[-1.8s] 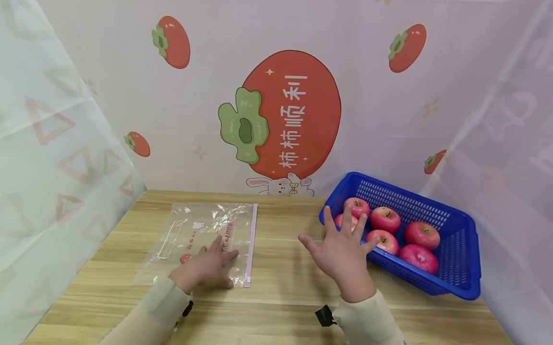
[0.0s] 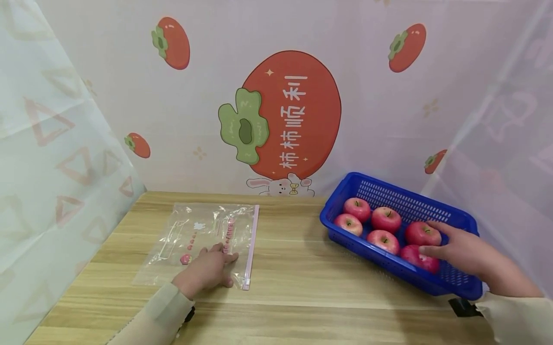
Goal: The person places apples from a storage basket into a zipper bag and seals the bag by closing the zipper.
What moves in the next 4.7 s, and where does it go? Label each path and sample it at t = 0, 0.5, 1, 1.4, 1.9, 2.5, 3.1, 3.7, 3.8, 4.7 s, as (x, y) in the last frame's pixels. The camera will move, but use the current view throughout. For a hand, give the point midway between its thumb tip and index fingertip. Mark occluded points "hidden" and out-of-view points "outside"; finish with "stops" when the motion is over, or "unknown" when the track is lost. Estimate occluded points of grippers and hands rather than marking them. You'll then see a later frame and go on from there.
large red apple: (423, 235) (423, 235) (423, 235) (423, 235) (423, 235) (423, 235) (422, 237) (423, 239) (422, 242) (407, 255)
deep pink apple: (419, 259) (419, 259) (419, 259) (419, 259) (419, 259) (419, 259) (411, 259) (411, 259) (406, 260) (374, 265)
red apple with pale top: (383, 242) (383, 242) (383, 242) (383, 242) (383, 242) (383, 242) (379, 243) (378, 241) (375, 242) (353, 236)
left hand: (234, 273) (234, 274) (238, 257) (244, 263) stops
right hand: (427, 235) (424, 242) (421, 246) (419, 251) (418, 254) (418, 254) (410, 259) (422, 285) (414, 284) (403, 307)

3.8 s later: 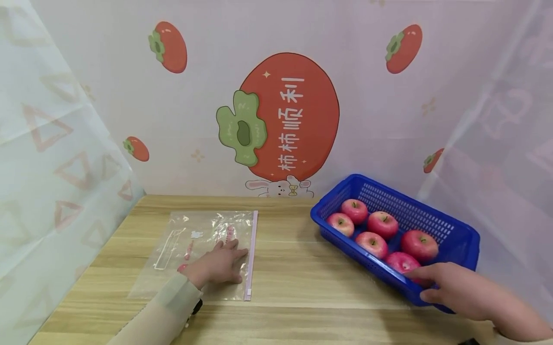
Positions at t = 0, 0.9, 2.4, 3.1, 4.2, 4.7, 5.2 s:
large red apple: (419, 246) (403, 260) (413, 256) stops
deep pink apple: (403, 265) (370, 269) (374, 257) stops
red apple with pale top: (372, 245) (349, 240) (363, 229) stops
right hand: (411, 289) (399, 313) (384, 292) (383, 288) (381, 287) (369, 278) (320, 292)

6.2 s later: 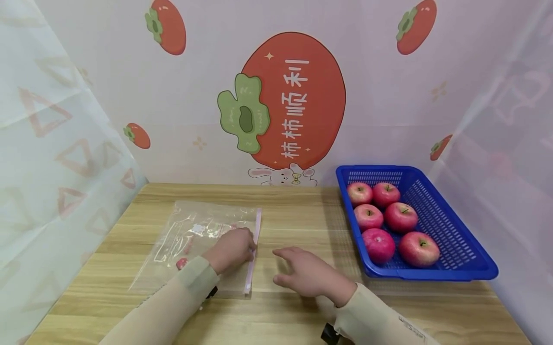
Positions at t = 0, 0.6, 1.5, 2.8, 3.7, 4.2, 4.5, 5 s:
clear zipper bag: (202, 245) (226, 248) (233, 251) (224, 247) stops
left hand: (252, 257) (253, 233) (249, 233) (234, 223) (235, 224) stops
right hand: (272, 266) (268, 268) (285, 220) (267, 270) (418, 216) (420, 235) (416, 244) (411, 250)

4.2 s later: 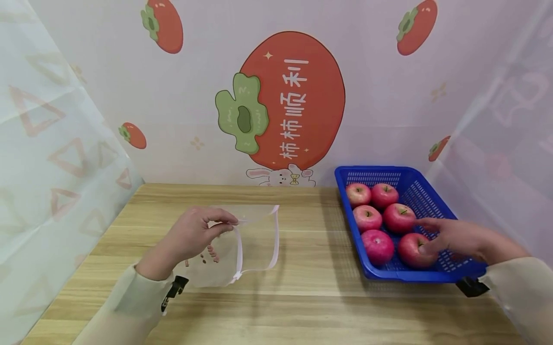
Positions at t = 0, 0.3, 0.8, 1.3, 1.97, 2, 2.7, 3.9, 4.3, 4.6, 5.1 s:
clear zipper bag: (226, 249) (227, 250) (227, 250) (227, 251) (230, 252) (230, 252) (243, 255) (249, 260) (253, 260) (252, 254) (246, 246)
large red apple: (417, 251) (415, 252) (412, 253) (412, 247) (414, 228) (413, 227) (348, 241) (296, 250) (261, 254) (236, 255) (224, 256)
left hand: (234, 228) (235, 229) (235, 230) (235, 231) (238, 231) (238, 231) (254, 233) (267, 233) (263, 230) (258, 225) (245, 212)
right hand: (419, 236) (415, 245) (410, 251) (411, 242) (413, 222) (412, 222) (344, 235) (291, 245) (300, 242) (308, 238) (348, 223)

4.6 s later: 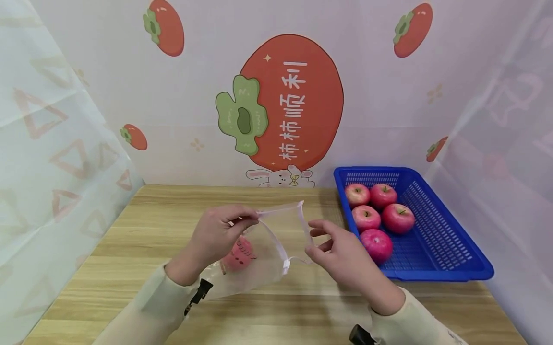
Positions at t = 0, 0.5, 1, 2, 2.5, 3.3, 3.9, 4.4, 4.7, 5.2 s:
large red apple: (237, 253) (225, 255) (226, 256) (227, 258) stops
deep pink apple: (376, 245) (376, 245) (376, 245) (376, 248) (378, 240) (340, 218) (312, 229) (307, 229) (304, 228) (257, 243)
left hand: (258, 224) (245, 211) (248, 214) (252, 209) (253, 210) (260, 213) (263, 215) (263, 215) (263, 215) (257, 213)
right hand: (307, 237) (347, 222) (393, 226) (375, 249) (376, 235) (339, 213) (308, 223) (303, 224) (304, 222) (309, 222)

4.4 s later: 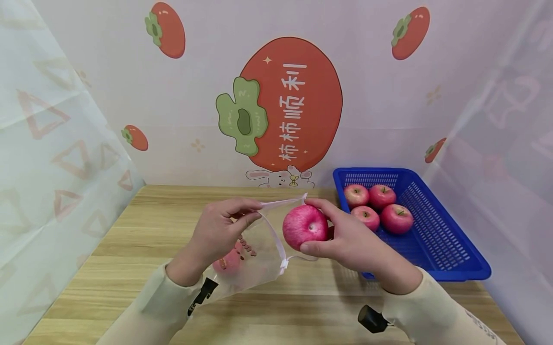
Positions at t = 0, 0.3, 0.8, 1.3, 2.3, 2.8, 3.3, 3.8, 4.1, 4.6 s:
deep pink apple: (305, 228) (302, 227) (256, 241) (256, 246) stops
right hand: (302, 223) (302, 221) (308, 222) (319, 220) (370, 200) (369, 213) (371, 223) (364, 226) (365, 224) (365, 206)

